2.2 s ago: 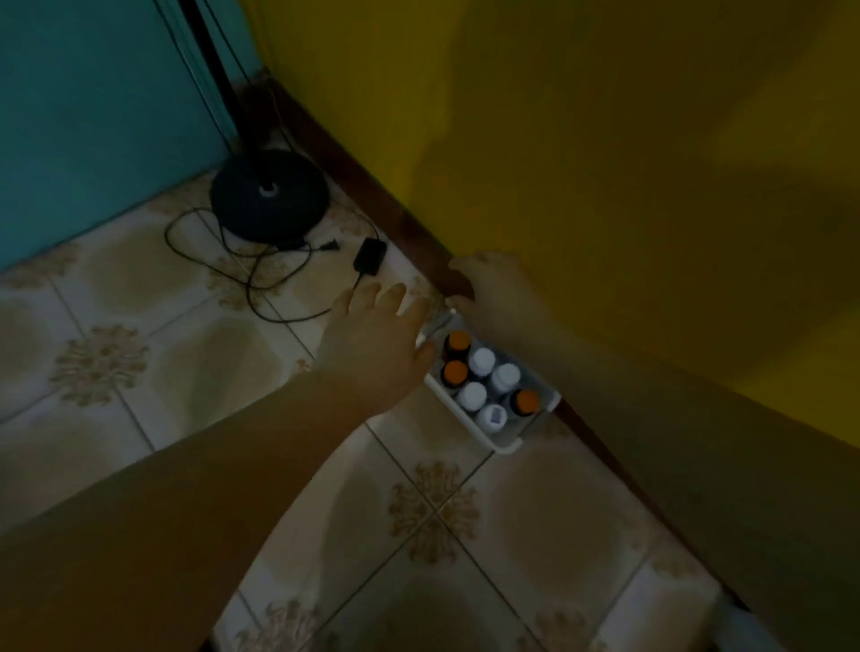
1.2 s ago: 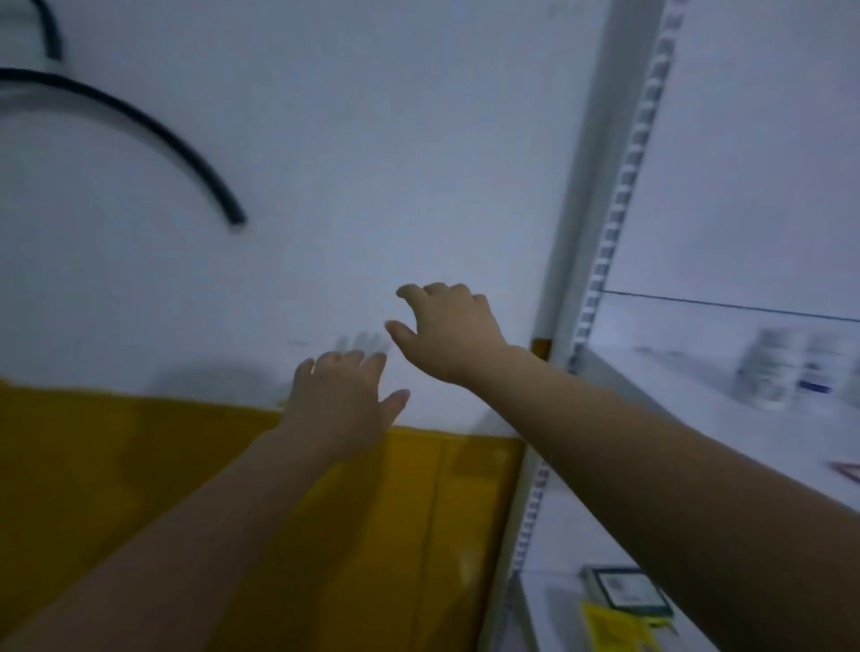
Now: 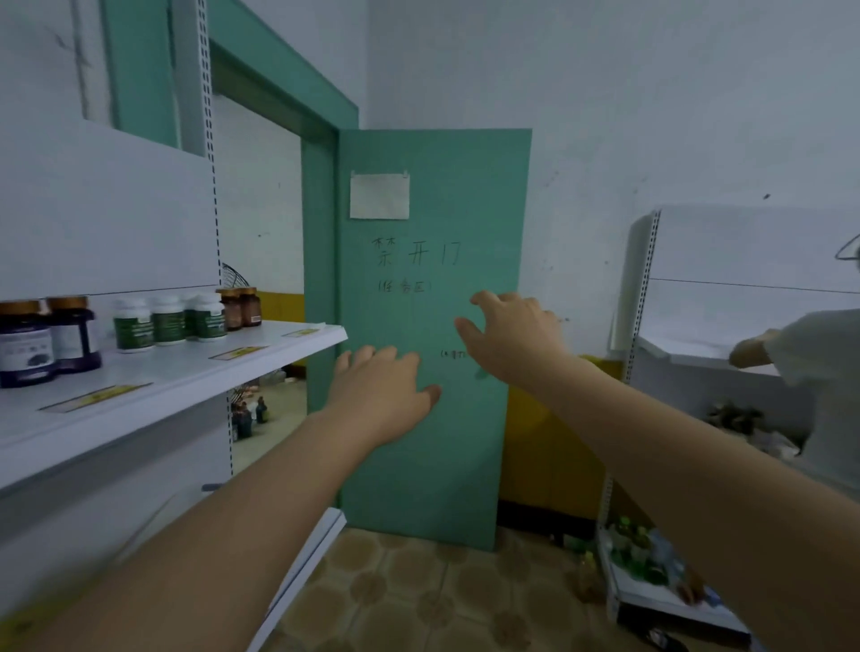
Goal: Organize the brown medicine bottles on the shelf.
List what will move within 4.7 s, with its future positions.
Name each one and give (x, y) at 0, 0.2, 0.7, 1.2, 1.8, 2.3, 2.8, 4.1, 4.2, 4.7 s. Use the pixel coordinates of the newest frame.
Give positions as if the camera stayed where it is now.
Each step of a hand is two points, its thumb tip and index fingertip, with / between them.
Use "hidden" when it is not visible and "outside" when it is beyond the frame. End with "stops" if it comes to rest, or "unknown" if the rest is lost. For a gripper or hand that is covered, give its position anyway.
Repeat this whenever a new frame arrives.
brown medicine bottle with orange cap: (230, 309) (230, 309) (230, 309) (230, 309) (233, 312) (255, 277) (263, 271) (276, 269) stops
left hand: (441, 382)/(417, 358) (424, 343)/(405, 335) (351, 309)/(331, 308) (274, 319)/(246, 319) (272, 327)/(247, 340) (277, 302)/(250, 303) (282, 282)/(250, 276) (288, 287)/(262, 272) (293, 286)/(260, 270) (284, 284)/(251, 271)
right hand: (459, 314)/(476, 297) (442, 300)/(456, 290) (343, 279)/(347, 272) (261, 286)/(253, 274) (227, 289)/(219, 287) (250, 253)/(235, 245) (260, 245)/(250, 246) (267, 249)/(251, 243) (265, 248)/(252, 241) (260, 249)/(248, 244)

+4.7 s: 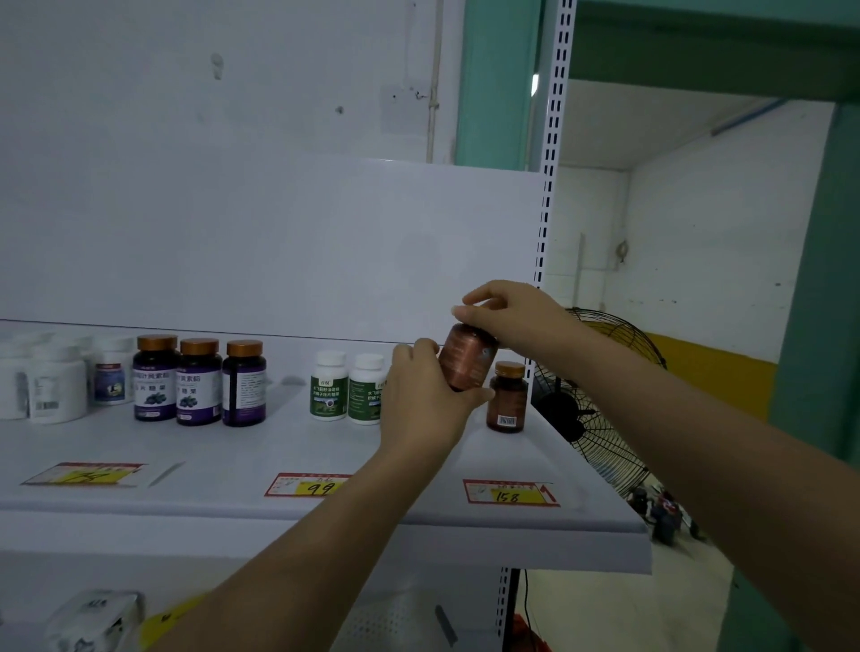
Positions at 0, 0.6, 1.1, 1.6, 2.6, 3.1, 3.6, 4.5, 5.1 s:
brown medicine bottle with orange cap: (468, 352) (469, 345) (462, 303) (493, 335) (456, 387) (469, 400) stops
brown medicine bottle with orange cap: (507, 398) (507, 398) (507, 398) (507, 398) (507, 398) (507, 398) (506, 372) (491, 351) (497, 341)
left hand: (496, 378)/(444, 342) (502, 375)/(458, 351) (484, 339)/(465, 310) (518, 339)/(482, 341) (467, 440)/(447, 458) (452, 485)/(473, 436) (485, 447)/(444, 456) (527, 377)/(490, 355) (520, 377)/(490, 343)
right hand: (451, 303)/(457, 294) (450, 311)/(468, 284) (440, 303)/(447, 253) (477, 298)/(495, 311) (469, 356)/(459, 348) (475, 351)/(474, 329) (493, 340)/(486, 320) (494, 315)/(483, 304) (484, 293)/(478, 274)

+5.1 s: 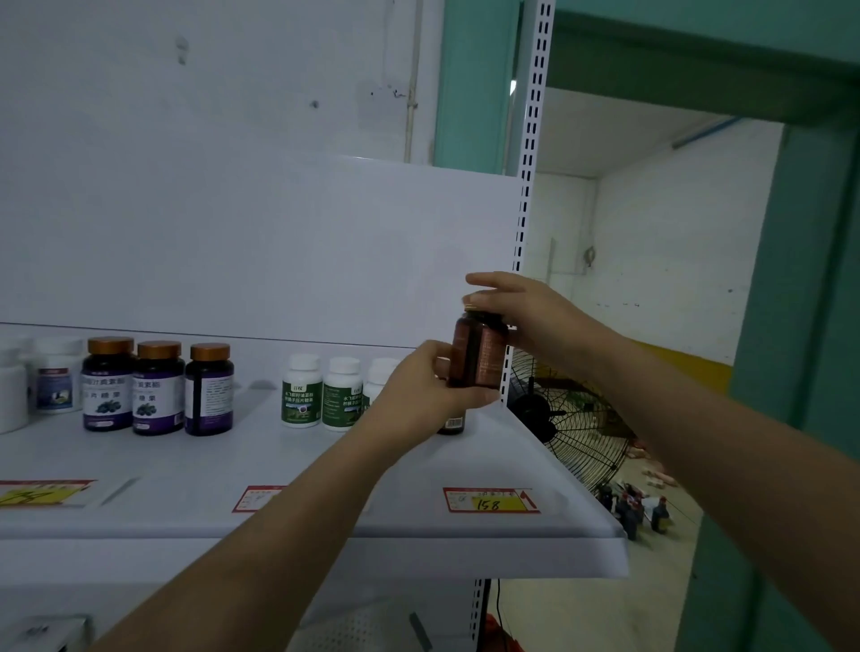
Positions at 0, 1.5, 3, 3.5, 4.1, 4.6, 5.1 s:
brown medicine bottle with orange cap: (478, 347) (479, 329) (500, 317) (513, 340) (517, 338) (493, 369) (482, 401)
left hand: (502, 383)/(471, 348) (507, 378)/(487, 342) (517, 362)/(497, 330) (529, 335)/(521, 365) (494, 414)/(477, 397) (431, 488)/(444, 448) (431, 489)/(439, 457)
right hand: (466, 297)/(459, 278) (489, 292)/(474, 276) (503, 293)/(505, 265) (516, 291)/(513, 314) (511, 301)/(513, 278) (489, 342)/(484, 325) (483, 378)/(474, 360)

